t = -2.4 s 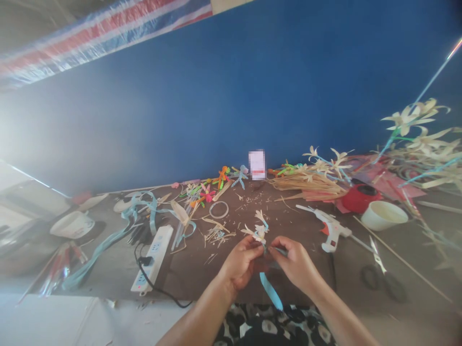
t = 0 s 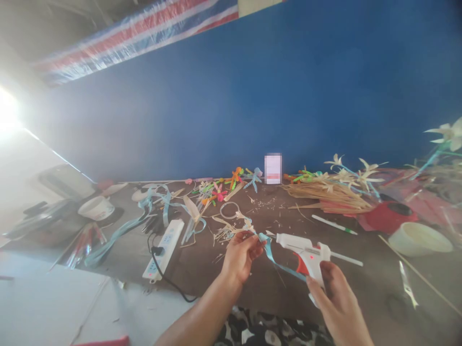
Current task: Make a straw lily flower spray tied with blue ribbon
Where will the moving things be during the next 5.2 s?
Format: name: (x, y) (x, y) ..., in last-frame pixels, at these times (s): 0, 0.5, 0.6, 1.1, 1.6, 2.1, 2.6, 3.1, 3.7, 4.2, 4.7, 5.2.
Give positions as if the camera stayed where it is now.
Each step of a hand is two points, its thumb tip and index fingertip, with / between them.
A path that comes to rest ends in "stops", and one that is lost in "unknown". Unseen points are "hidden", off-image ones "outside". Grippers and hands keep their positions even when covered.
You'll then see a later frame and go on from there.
white hot glue gun: (306, 254) (304, 252) (305, 253) (306, 254) (307, 252) (309, 253) (310, 253) (313, 254) (358, 245) (360, 241) (363, 247) (363, 247)
left hand: (257, 237)/(250, 234) (260, 236)/(252, 234) (259, 236)/(252, 234) (261, 237)/(253, 235) (260, 237)/(253, 235) (260, 236)/(254, 234) (261, 237)/(255, 235) (261, 237)/(256, 235) (261, 237)/(256, 234) (264, 240)/(258, 237) (265, 242)/(262, 239) (261, 243)/(259, 241)
right hand: (308, 277)/(315, 264) (304, 275)/(311, 263) (304, 276)/(311, 263) (305, 277)/(311, 264) (306, 277)/(312, 262) (310, 278)/(315, 263) (312, 277)/(317, 262) (314, 278)/(318, 264) (351, 260)/(352, 255) (351, 254)/(352, 249) (279, 265)/(277, 264) (270, 256)/(270, 267)

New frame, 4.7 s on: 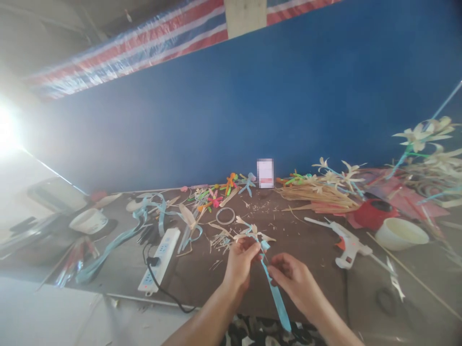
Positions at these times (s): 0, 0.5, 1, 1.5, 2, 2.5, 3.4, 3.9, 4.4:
straw lily spray with blue ribbon: (258, 242) (256, 245) (255, 244) (255, 244) (255, 243) (259, 243) (259, 244) (258, 251) (263, 252)
left hand: (259, 244)/(256, 242) (255, 246)/(253, 244) (254, 248)/(252, 243) (255, 249)/(250, 242) (258, 251)/(254, 245) (260, 250)/(257, 243) (258, 246)/(263, 245) (261, 257)/(259, 264) (263, 265)/(265, 252)
right hand: (272, 266)/(272, 266) (264, 258)/(265, 269) (266, 256)/(264, 264) (264, 258)/(262, 264) (262, 254)/(262, 261) (265, 257)/(262, 260) (265, 257)/(262, 260) (264, 265)/(263, 270) (272, 276)/(270, 281)

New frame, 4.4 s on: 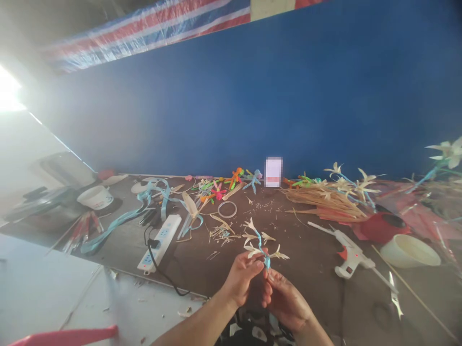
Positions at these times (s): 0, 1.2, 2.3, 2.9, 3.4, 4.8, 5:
straw lily spray with blue ribbon: (262, 250) (253, 248) (259, 254) (260, 254) (259, 254) (259, 237) (259, 237)
single straw lily flower: (267, 237) (267, 230) (277, 240) (274, 242) (273, 242) (303, 235) (299, 240)
left hand: (261, 263)/(264, 250) (263, 258)/(267, 257) (266, 259)/(270, 258) (265, 259)/(268, 258) (268, 262)/(269, 259) (242, 222)/(243, 222) (227, 232)/(229, 232)
right hand: (269, 274)/(266, 279) (276, 238)/(276, 241) (281, 250)/(282, 250) (271, 253)/(271, 255) (268, 251)/(270, 257) (295, 240)/(296, 240) (292, 245)/(292, 245)

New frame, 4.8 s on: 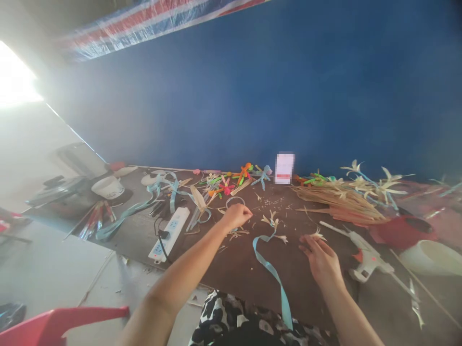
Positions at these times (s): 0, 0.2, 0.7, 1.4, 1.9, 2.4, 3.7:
single straw lily flower: (318, 235) (313, 239) (306, 240) (257, 232) (232, 240) (279, 220) (291, 243)
left hand: (251, 217)/(252, 218) (237, 227)/(238, 227) (234, 227)/(235, 229) (242, 226)/(241, 228) (199, 194)/(197, 195) (266, 221)/(265, 224) (296, 257)/(292, 256)
right hand: (307, 238)/(308, 238) (304, 243)/(303, 243) (299, 246)/(298, 246) (254, 241)/(252, 242) (231, 241)/(231, 247) (280, 228)/(279, 231) (300, 263)/(299, 257)

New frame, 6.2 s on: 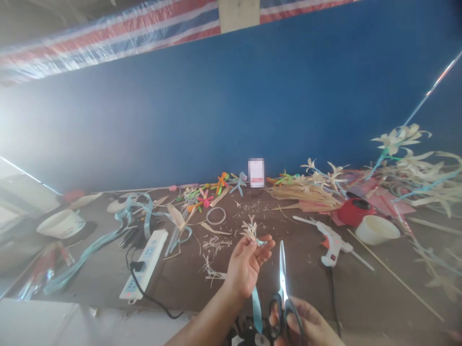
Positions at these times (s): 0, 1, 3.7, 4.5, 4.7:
black-handled scissors: (284, 291) (282, 276) (304, 295) (299, 277) (365, 307)
single straw lily flower: (252, 236) (262, 244) (261, 232) (270, 239) (262, 235)
left hand: (254, 241)/(254, 243) (266, 251)/(266, 252) (266, 241)/(267, 243) (275, 247)/(275, 250) (266, 242)/(272, 247)
right hand: (288, 317)/(280, 317) (285, 285)/(281, 299) (312, 304)/(306, 331) (302, 285)/(302, 303) (351, 305)/(357, 309)

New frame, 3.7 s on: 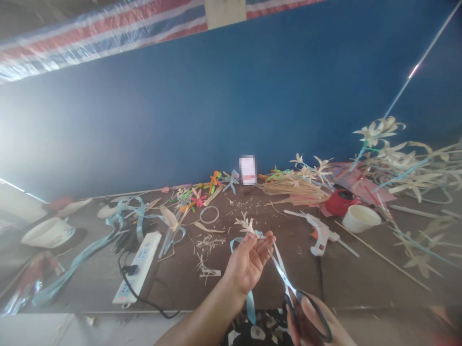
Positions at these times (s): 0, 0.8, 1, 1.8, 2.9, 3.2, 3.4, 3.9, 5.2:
white hot glue gun: (320, 233) (320, 233) (320, 233) (320, 233) (320, 233) (320, 233) (320, 233) (320, 233) (296, 246)
black-handled scissors: (288, 284) (283, 269) (345, 291) hidden (366, 279) stops
single straw lily flower: (250, 228) (258, 234) (251, 231) (262, 238) (261, 239) (264, 240) (264, 240) (263, 239) (247, 233)
left hand: (255, 236)/(256, 238) (263, 242)/(264, 244) (255, 238)/(261, 242) (266, 247)/(263, 251) (266, 249)/(267, 250) (264, 253)/(266, 247) (265, 252)/(267, 247) (263, 245)/(265, 250) (249, 238)/(250, 240)
right hand: (296, 292)/(292, 318) (287, 276)/(289, 292) (334, 291)/(340, 294) unknown

